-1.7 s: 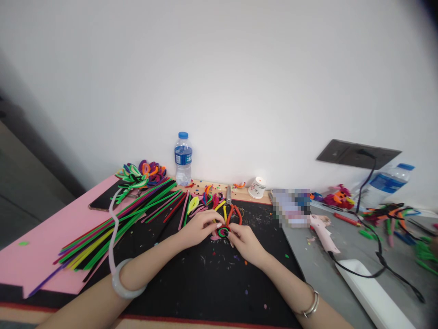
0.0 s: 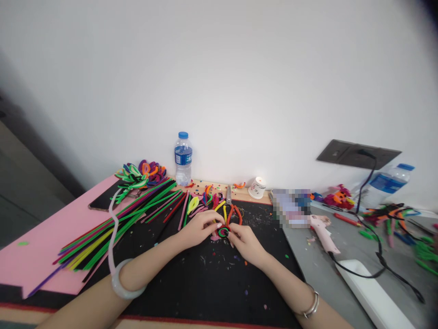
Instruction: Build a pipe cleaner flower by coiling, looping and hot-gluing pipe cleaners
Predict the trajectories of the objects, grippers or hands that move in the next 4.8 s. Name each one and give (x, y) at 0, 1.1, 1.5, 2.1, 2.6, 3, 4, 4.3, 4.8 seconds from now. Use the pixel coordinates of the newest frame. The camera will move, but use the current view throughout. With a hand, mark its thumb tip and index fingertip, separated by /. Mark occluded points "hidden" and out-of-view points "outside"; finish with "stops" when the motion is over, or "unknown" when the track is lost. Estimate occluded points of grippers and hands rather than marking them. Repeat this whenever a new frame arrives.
black, green and pink pipe cleaner coil: (223, 232) (223, 233) (223, 232) (223, 232) (226, 226) (226, 224) (224, 220) (225, 220) (226, 224)
left hand: (220, 224)/(224, 226) (220, 224)/(223, 226) (220, 224)/(224, 226) (220, 224)/(224, 226) (220, 222)/(223, 211) (225, 227)/(225, 216) (223, 223)/(224, 214) (223, 224)/(224, 211) (224, 227)/(226, 217)
right hand: (228, 233)/(233, 244) (228, 232)/(233, 242) (228, 232)/(234, 242) (228, 232)/(233, 242) (229, 227)/(234, 240) (231, 225)/(233, 237) (259, 207)/(255, 206) (247, 216)/(242, 213) (234, 227)/(234, 233)

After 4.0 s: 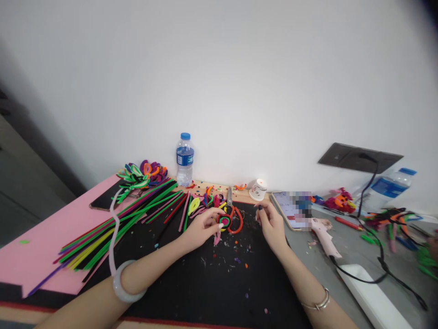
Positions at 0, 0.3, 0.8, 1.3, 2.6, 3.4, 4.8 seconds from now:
black, green and pink pipe cleaner coil: (224, 221) (226, 222) (227, 225) (228, 227) (225, 231) (224, 230) (223, 228)
left hand: (224, 225)/(225, 216) (224, 226)/(225, 213) (225, 229)/(227, 218) (225, 236)/(228, 215) (222, 237)/(227, 225) (224, 237)/(230, 221) (222, 234)/(229, 222)
right hand: (260, 209)/(256, 208) (247, 218)/(243, 215) (235, 229)/(234, 235) (233, 229)/(235, 236) (230, 235)/(233, 243) stops

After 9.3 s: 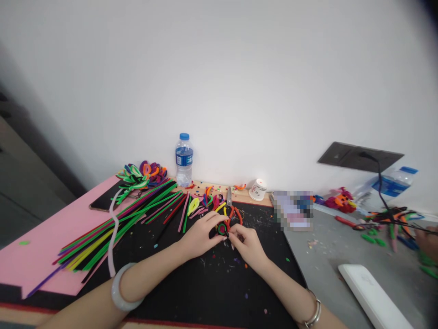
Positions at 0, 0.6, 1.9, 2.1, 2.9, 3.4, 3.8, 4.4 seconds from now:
right hand: (229, 234)/(231, 242) (230, 232)/(231, 242) (230, 231)/(232, 243) (230, 231)/(233, 243) (230, 231)/(232, 243) (230, 230)/(233, 243) (230, 231)/(233, 244) (231, 234)/(226, 232)

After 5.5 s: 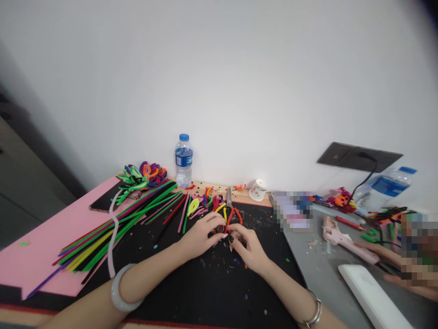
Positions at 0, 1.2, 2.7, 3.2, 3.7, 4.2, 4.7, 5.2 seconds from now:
black, green and pink pipe cleaner coil: (221, 228) (220, 229) (218, 222) stops
pink hot glue gun: (344, 241) (344, 241) hidden (257, 223) (253, 227) stops
left hand: (223, 234)/(228, 229) (225, 235)/(228, 228) (222, 229)/(223, 219) (222, 228)/(221, 218) (222, 231)/(222, 220) stops
right hand: (232, 239)/(225, 233) (266, 210)/(263, 210) unknown

